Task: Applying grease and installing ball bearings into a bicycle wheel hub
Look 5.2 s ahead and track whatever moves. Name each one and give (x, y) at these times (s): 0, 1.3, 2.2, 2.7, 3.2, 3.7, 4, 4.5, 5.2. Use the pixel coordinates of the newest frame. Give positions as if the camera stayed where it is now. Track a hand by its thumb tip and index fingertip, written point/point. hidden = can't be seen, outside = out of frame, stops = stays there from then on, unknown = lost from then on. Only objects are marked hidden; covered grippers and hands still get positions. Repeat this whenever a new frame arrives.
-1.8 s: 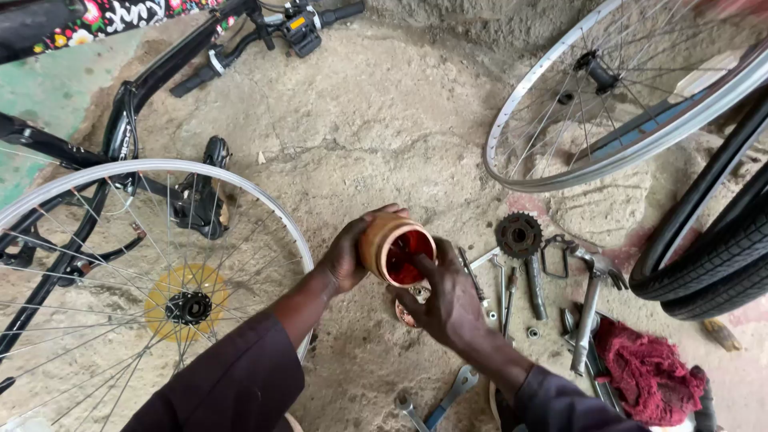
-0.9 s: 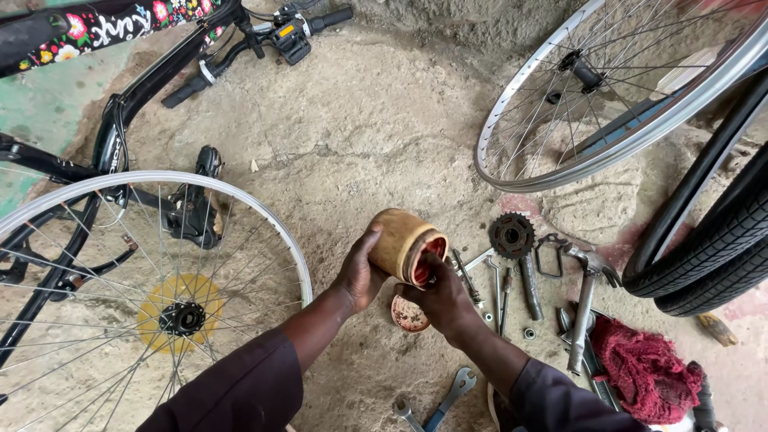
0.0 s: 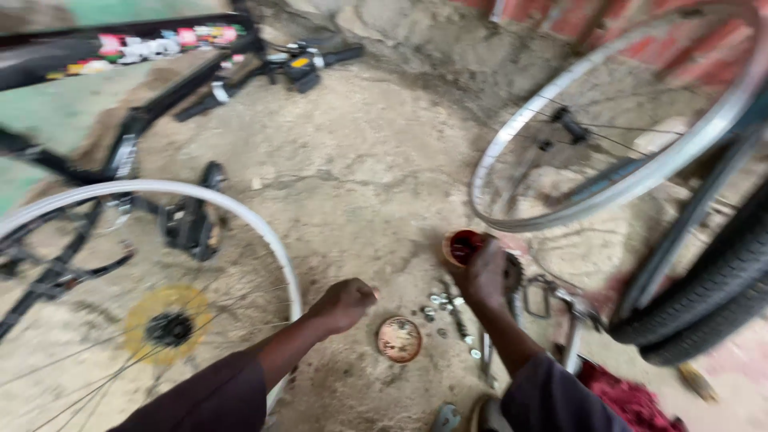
tan jar of red grease: (463, 250) hidden hidden hidden outside stops
silver bicycle wheel with white reflector: (166, 329) (149, 335) (211, 310) (222, 289) (242, 299) (264, 322) (241, 327) (206, 293) (165, 299)
yellow plastic spoke protector disc: (168, 324) outside outside outside hidden hidden hidden hidden hidden
left hand: (377, 299)/(374, 302) (247, 311)/(151, 266) (278, 301)/(225, 268) (289, 288)/(226, 265) (304, 296)/(268, 293) (304, 320)/(299, 322) (309, 330)/(287, 333) (263, 297)/(258, 298) (280, 293)/(274, 278)
right hand: (445, 261)/(478, 239) outside (273, 367)/(275, 310) (271, 389)/(263, 336) (272, 333)/(301, 254) (328, 293)/(369, 215) (313, 300)/(335, 238) (263, 380)/(270, 344) (258, 378)/(269, 312)

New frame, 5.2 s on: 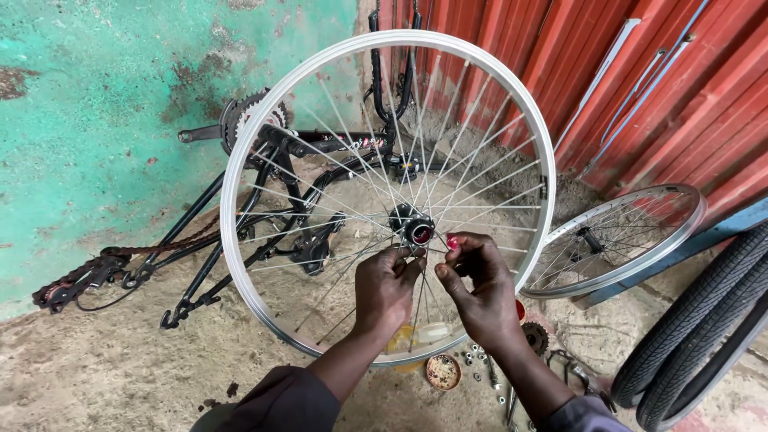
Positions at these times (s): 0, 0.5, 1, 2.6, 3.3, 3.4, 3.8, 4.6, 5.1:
silver bicycle wheel with white reflector: (410, 226) (431, 231) (437, 253) (418, 239) (423, 262) (422, 259) (422, 247) (414, 233) (416, 234)
left hand: (427, 257)/(421, 253) (442, 270)/(458, 270) (410, 274)/(398, 233) (411, 259)/(392, 245) (416, 277)/(397, 277) (391, 272)/(388, 268) (409, 281)/(400, 262) (401, 262)/(390, 248) (398, 261)/(393, 250)
right hand: (437, 268)/(449, 241) (464, 262)/(487, 257) (491, 245)/(500, 240) (424, 281)/(425, 254) (434, 272)/(436, 250) (434, 273)/(436, 253) (428, 275)/(433, 254) (434, 278)/(425, 258) (430, 278)/(422, 247)

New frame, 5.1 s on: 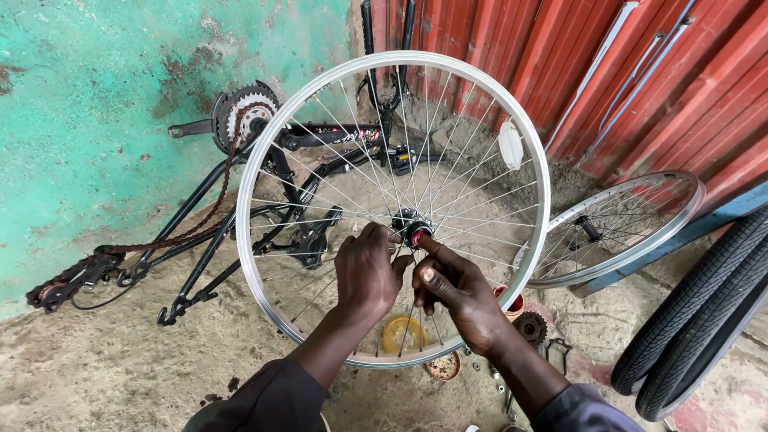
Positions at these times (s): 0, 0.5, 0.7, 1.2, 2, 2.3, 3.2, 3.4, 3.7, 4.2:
silver bicycle wheel with white reflector: (412, 227) (403, 228) (403, 239) (414, 258) (408, 256) (398, 239) (406, 221) stops
left hand: (393, 255)/(389, 243) (393, 261)/(381, 241) (390, 263)/(380, 244) (390, 264)/(388, 251) (386, 263)/(382, 251) (386, 256)/(372, 235) (390, 228)/(403, 236) (390, 227)/(412, 246) (397, 233)/(413, 247) (399, 233)/(404, 251)
right hand: (425, 271)/(417, 239) (440, 263)/(436, 234) (438, 267)/(433, 240) (430, 280)/(422, 253) (426, 294)/(421, 266) (522, 230)/(502, 211) (445, 257)/(446, 222) (443, 265)/(446, 216) (439, 273)/(442, 217) (553, 218)/(536, 189)

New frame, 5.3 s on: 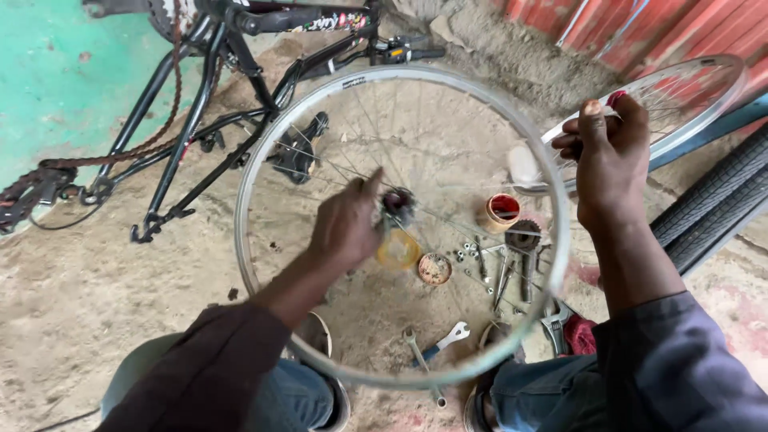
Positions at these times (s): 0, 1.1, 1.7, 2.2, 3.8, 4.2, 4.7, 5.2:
silver bicycle wheel with white reflector: (397, 209) (423, 205) (426, 207) (425, 208) (432, 201) (447, 158) (445, 168) (447, 164)
left hand: (378, 222)/(380, 166) (392, 218)/(413, 170) (396, 228)/(420, 168) (393, 224)/(414, 168) (404, 213)/(430, 147) (245, 107)/(264, 112) (269, 135)/(278, 137) (240, 118)/(261, 111)
right hand: (597, 102)/(615, 92) (582, 120)/(649, 103) (590, 116)/(623, 116) (590, 123)/(611, 124) (601, 115)/(594, 132) (653, 117)/(636, 128) (625, 175)/(629, 150) (675, 121)/(666, 118)

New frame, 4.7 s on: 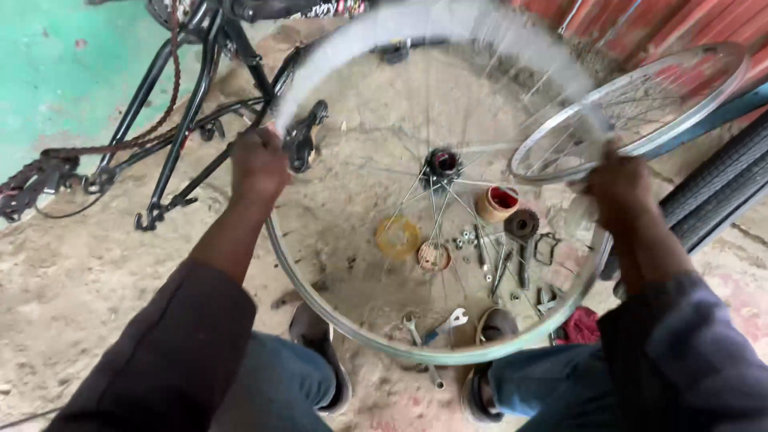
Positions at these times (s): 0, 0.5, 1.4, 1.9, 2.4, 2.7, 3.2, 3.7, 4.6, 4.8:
silver bicycle wheel with white reflector: (442, 168) (443, 164) (454, 170) (445, 188) (430, 201) (435, 169) (448, 169) (442, 164) (421, 164) (420, 161)
left hand: (267, 137)/(276, 139) (239, 120)/(258, 113) (292, 131)/(298, 141) (279, 135)/(299, 165) (273, 160)/(273, 169) (255, 125)/(276, 147) (251, 114)/(274, 132) (252, 112)/(254, 119) (403, 194)/(386, 174) (400, 191)/(390, 173)
right hand: (618, 173)/(621, 149) (664, 119)/(656, 116) (605, 139)/(619, 150) (606, 141)/(602, 154) (583, 157)/(604, 154) (632, 108)/(644, 120) (647, 114)/(646, 122) (649, 105)/(636, 115) (644, 86)/(641, 95) (730, 74)/(647, 92)

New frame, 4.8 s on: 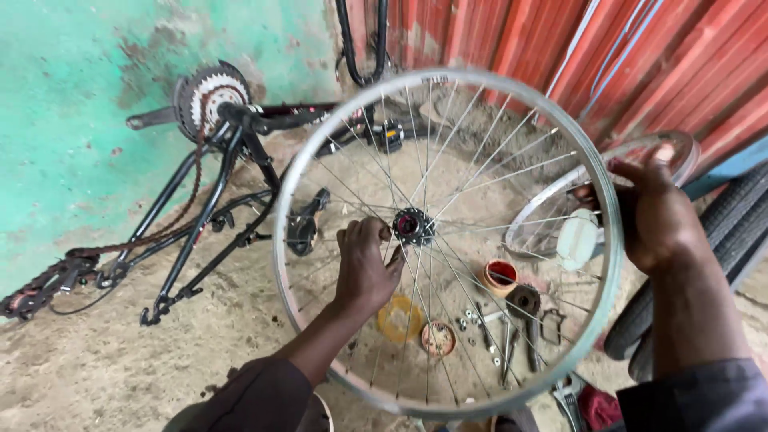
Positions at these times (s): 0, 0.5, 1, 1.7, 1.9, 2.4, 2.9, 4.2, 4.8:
silver bicycle wheel with white reflector: (414, 227) (410, 212) (393, 200) (393, 205) (393, 206) (392, 206) (394, 208) (397, 209) (401, 212)
left hand: (397, 255)/(387, 238) (398, 227)/(388, 227) (380, 217)/(391, 224) (383, 215)/(400, 232) (384, 216)/(398, 232) (379, 222)/(397, 229) stops
right hand: (672, 147)/(609, 161) (583, 167)/(561, 176) (468, 220)/(470, 188) (438, 251)/(427, 211) (435, 252)/(424, 212) (427, 268)/(418, 220) (448, 257)/(427, 219) (455, 296)/(440, 205) (450, 282)/(428, 213)

